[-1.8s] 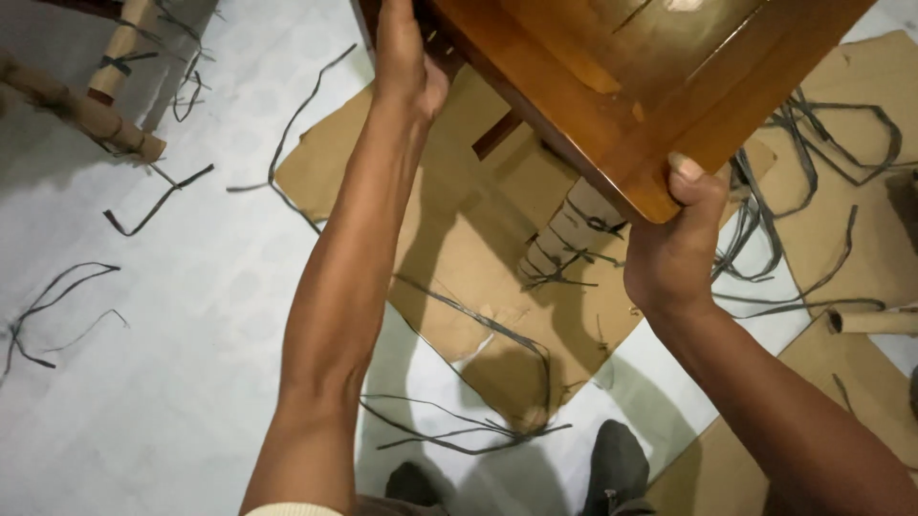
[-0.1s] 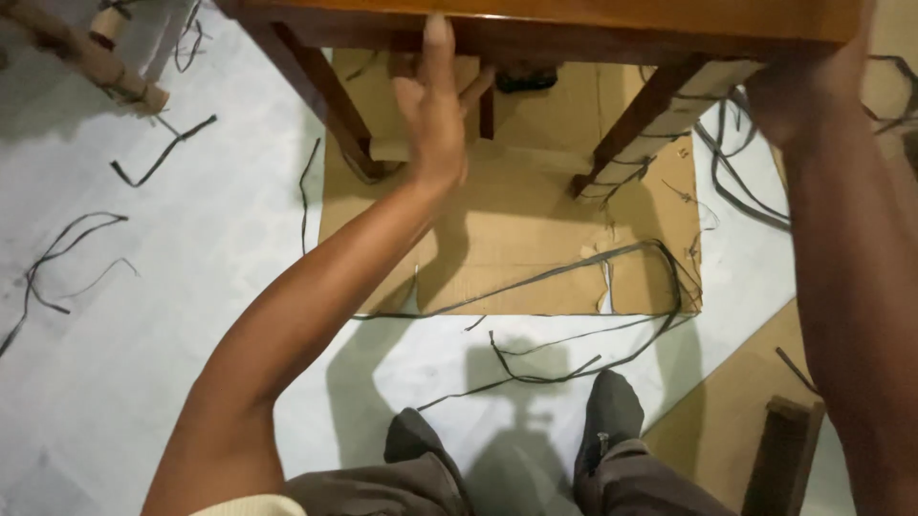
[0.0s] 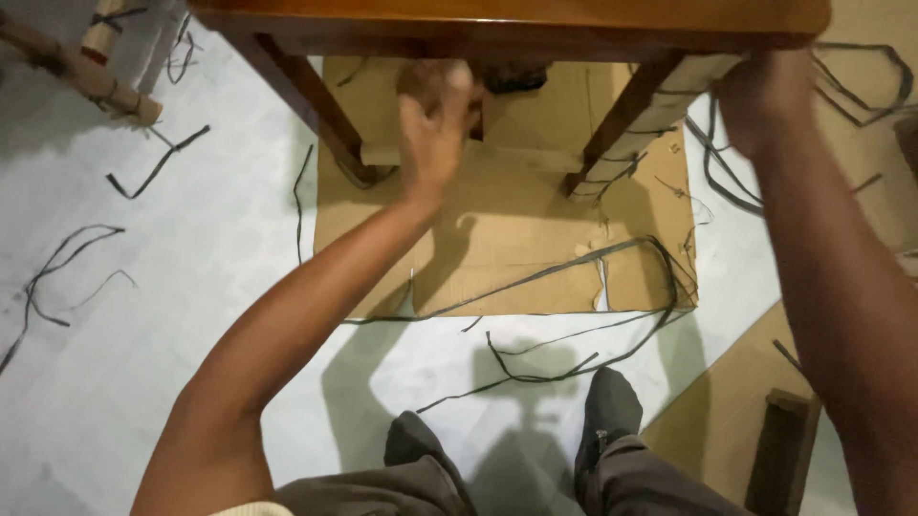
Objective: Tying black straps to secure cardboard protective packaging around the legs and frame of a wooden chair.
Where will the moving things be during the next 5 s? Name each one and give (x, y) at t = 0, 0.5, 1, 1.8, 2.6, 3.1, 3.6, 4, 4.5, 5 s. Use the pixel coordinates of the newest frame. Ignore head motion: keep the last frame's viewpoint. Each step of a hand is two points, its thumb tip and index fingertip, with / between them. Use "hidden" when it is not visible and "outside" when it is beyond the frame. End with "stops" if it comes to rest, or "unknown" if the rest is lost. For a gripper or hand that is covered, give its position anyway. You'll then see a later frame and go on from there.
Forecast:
long black strap: (628, 244) (628, 244) (628, 244) (628, 244) (668, 251) (678, 253) (853, 165) (798, 189) (824, 215) (824, 215)
short black strap: hidden hidden hidden hidden hidden hidden hidden hidden (637, 271) (596, 274)
left hand: (460, 85)/(446, 84) (506, 228)/(514, 189) (502, 249)/(496, 229) (484, 246)/(487, 200) (514, 274)/(524, 254) (504, 290)/(507, 273) (506, 287)/(507, 279) (506, 287)/(509, 276) (515, 284)/(520, 271) (575, 277)/(568, 280)
right hand: (756, 16)/(724, 18) (616, 209)/(619, 204) (586, 205)/(597, 167) (606, 251)/(603, 246) (648, 280)/(655, 256) (664, 260)/(663, 258) outside (775, 189)/(813, 164) (634, 258)/(637, 255) (606, 277)/(597, 266)

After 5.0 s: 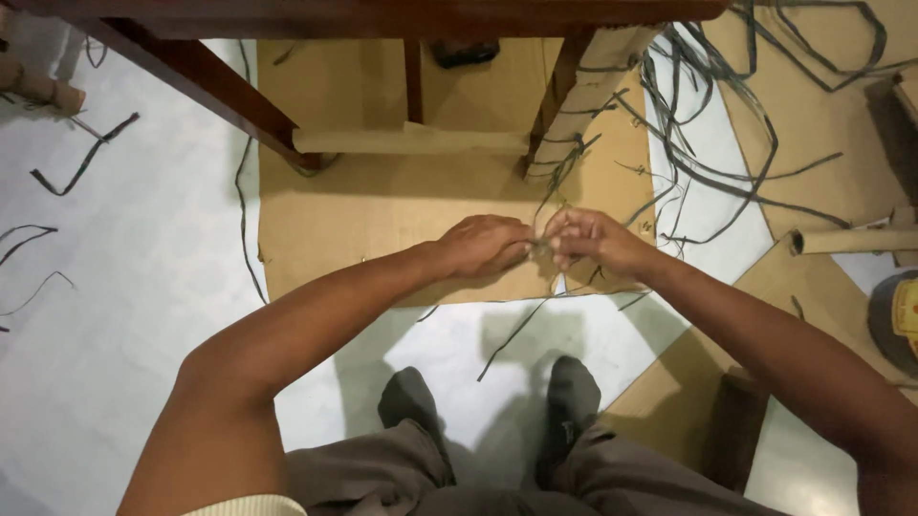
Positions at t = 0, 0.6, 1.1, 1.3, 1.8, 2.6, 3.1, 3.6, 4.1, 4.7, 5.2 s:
short black strap: (545, 241) (508, 220) (502, 189) (504, 205) (502, 177) (493, 167) (502, 148) (509, 144) (514, 171) (501, 161) (499, 159)
left hand: (523, 245)/(518, 248) (480, 176)/(481, 155) (487, 172)/(487, 152) (488, 172)/(487, 151) (512, 147)/(501, 144) (491, 116)/(494, 142) (495, 145)/(492, 153) (506, 179)/(501, 183) (504, 153)/(499, 178) (499, 127)/(502, 166) (502, 113)/(504, 144)
right hand: (556, 244)/(548, 234) (521, 210)/(523, 214) (508, 209)/(508, 223) (505, 214)/(509, 231) (506, 180)/(498, 188) (496, 209)/(490, 214) (520, 120)/(503, 136) (522, 110)/(497, 121) (520, 190)/(517, 192) (501, 186)/(501, 189) (493, 187)/(496, 182)

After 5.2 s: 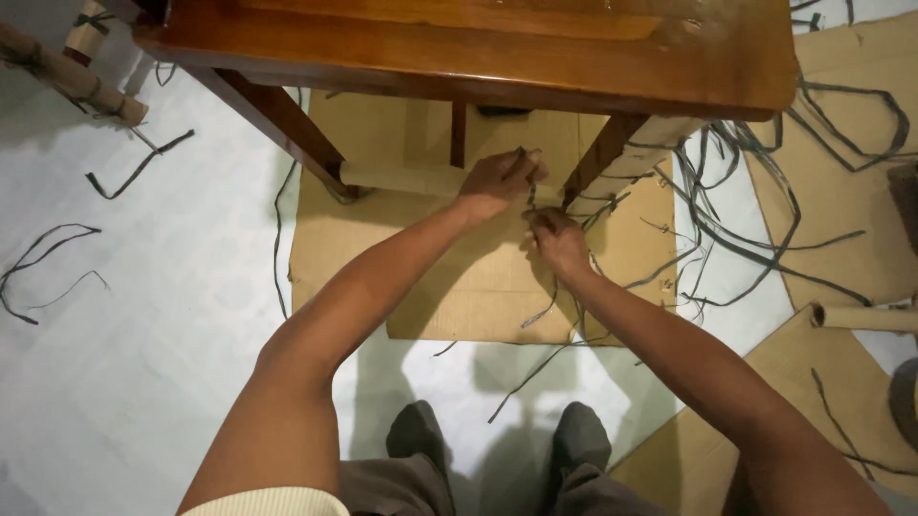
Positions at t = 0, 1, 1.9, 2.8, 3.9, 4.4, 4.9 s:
left hand: (543, 152)/(538, 180) (536, 183)/(551, 164) (530, 205)/(539, 199) (525, 214)/(531, 200) (518, 211)/(526, 203) (520, 200)/(527, 193) (526, 204)/(525, 200)
right hand: (523, 218)/(524, 214) (542, 236)/(528, 219) (529, 230)/(532, 229) (532, 223)/(532, 219) (533, 222)/(549, 241) (522, 222)/(522, 218) (534, 220)/(533, 211)

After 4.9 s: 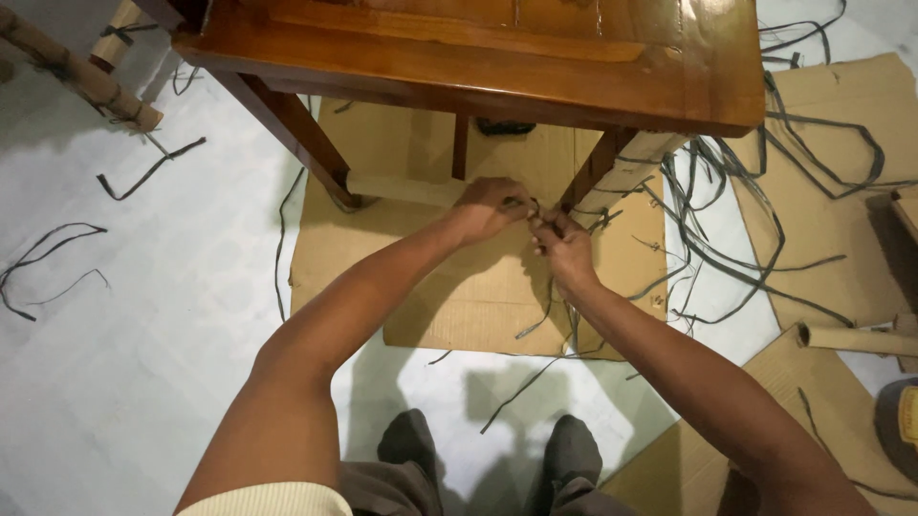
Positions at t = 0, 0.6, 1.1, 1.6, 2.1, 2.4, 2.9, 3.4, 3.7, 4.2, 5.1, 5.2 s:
left hand: (529, 212)/(528, 208) (517, 183)/(513, 184) (521, 182)/(515, 181) (526, 195)/(524, 194) (525, 190)/(515, 195) (522, 189)/(515, 195) (520, 194)/(511, 199) (522, 199)/(512, 201) (523, 205)/(514, 208) (525, 207)/(515, 207) (521, 210)/(524, 206) (520, 210)/(523, 206)
right hand: (535, 228)/(535, 219) (541, 241)/(540, 240) (541, 244)/(538, 245) (532, 236)/(532, 225) (530, 237)/(528, 233) (533, 247)/(530, 239) (533, 240)/(534, 247) (539, 234)/(532, 230) (539, 226)/(541, 221) (526, 221)/(526, 215) (532, 221)/(531, 216) (534, 219)/(537, 212)

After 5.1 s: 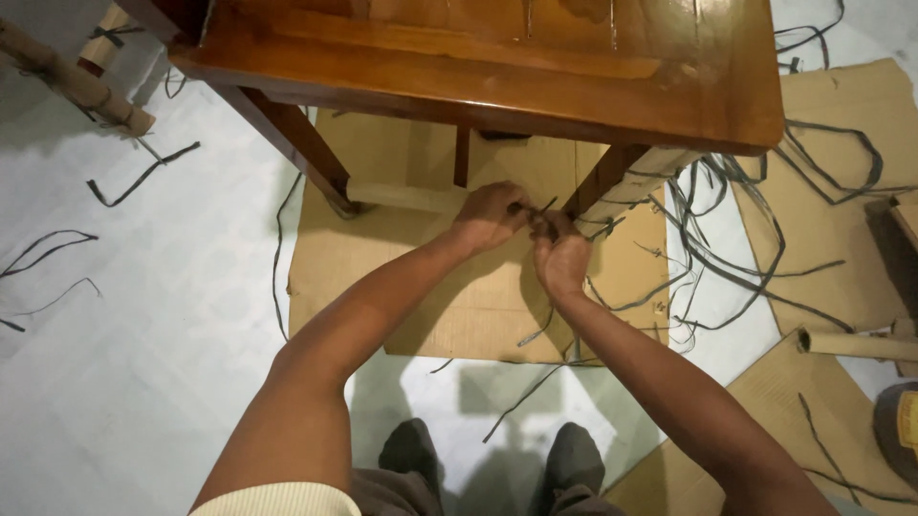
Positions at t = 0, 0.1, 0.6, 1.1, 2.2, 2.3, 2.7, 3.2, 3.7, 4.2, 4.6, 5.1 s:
left hand: (525, 214)/(529, 210) (524, 214)/(528, 209) (523, 214)/(527, 209) (522, 214)/(526, 208) (523, 213)/(526, 211) (524, 214)/(526, 210) (524, 212)/(525, 209) (526, 214)/(524, 209) (527, 213)/(525, 207) (531, 221)/(525, 204) (540, 226)/(537, 195) (557, 276)/(567, 259)
right hand: (536, 225)/(536, 220) (539, 223)/(541, 215) (537, 216)/(540, 215) (531, 221)/(536, 216) (531, 223)/(531, 218) (531, 223)/(533, 220) (533, 241)/(538, 249) (534, 254)/(537, 254) (533, 256)/(533, 257) (530, 277)/(528, 278) (550, 287)/(548, 287) (567, 322)/(562, 296)

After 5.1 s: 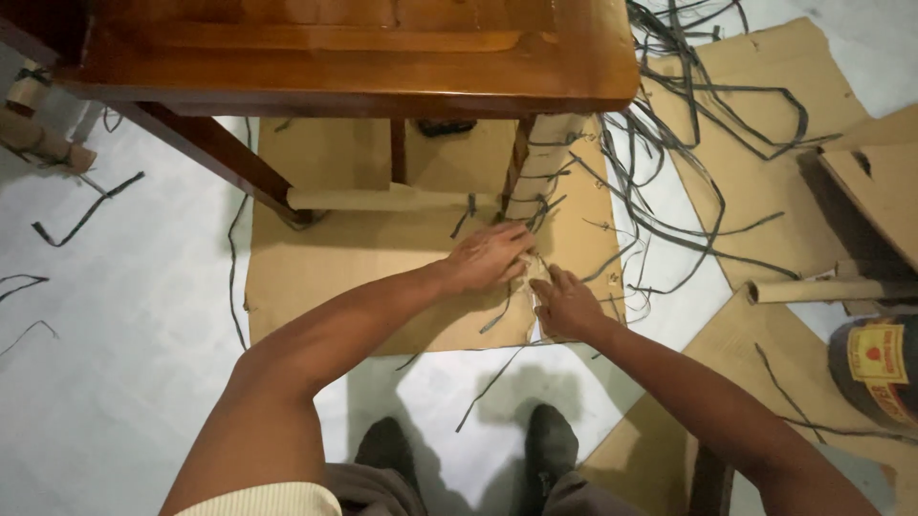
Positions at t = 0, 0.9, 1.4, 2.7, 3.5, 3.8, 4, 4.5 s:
wooden chair: (366, 60) (366, 60) (366, 60) (366, 60) (366, 60) (366, 60) (382, 46) (379, 42)
short black strap: (546, 269) (551, 278) (542, 286) (496, 271) (560, 244) (570, 281) stops
left hand: (521, 266)/(529, 249) (500, 291)/(503, 282) (504, 277)/(513, 266) (481, 266)/(477, 270) (416, 206)/(406, 172) (409, 209)/(398, 187) stops
right hand: (539, 310)/(533, 286) (559, 307)/(554, 299) (551, 302)/(548, 296) (507, 282)/(501, 274) (565, 216)/(567, 204) (541, 182)/(573, 154) (536, 168)/(561, 157) (536, 171)/(561, 166)

